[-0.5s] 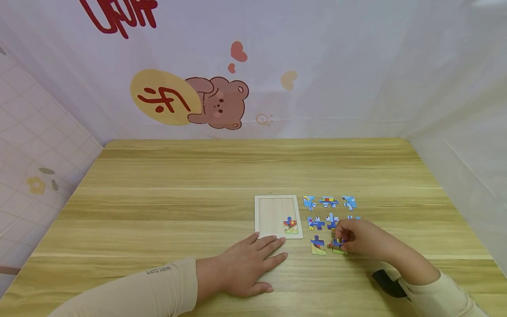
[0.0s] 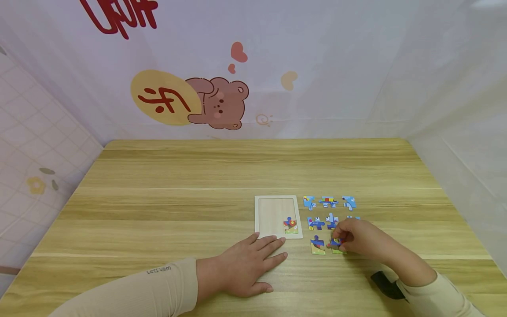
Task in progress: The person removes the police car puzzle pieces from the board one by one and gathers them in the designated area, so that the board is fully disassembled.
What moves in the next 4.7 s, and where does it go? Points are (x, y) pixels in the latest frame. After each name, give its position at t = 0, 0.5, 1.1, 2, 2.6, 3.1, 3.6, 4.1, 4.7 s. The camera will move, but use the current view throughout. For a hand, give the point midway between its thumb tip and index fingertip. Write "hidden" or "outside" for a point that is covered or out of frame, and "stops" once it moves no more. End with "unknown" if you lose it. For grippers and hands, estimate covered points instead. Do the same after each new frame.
right hand: (340, 249) (339, 248) (331, 235) (305, 224) (294, 225) stops

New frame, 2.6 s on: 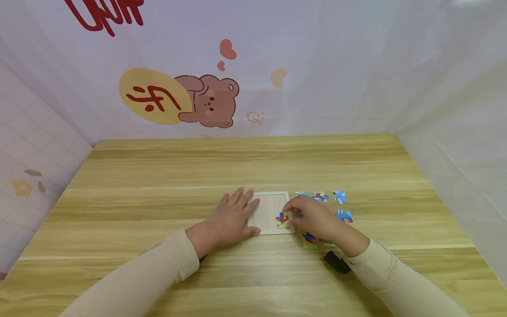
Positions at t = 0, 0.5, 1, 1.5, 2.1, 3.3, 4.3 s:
blue, red and yellow-green puzzle corner piece: (284, 220) (283, 220) (283, 221) (283, 220) (283, 220) (308, 217) (345, 231)
right hand: (287, 220) (281, 223) (282, 223) (283, 223) (284, 221) (311, 217) (345, 230)

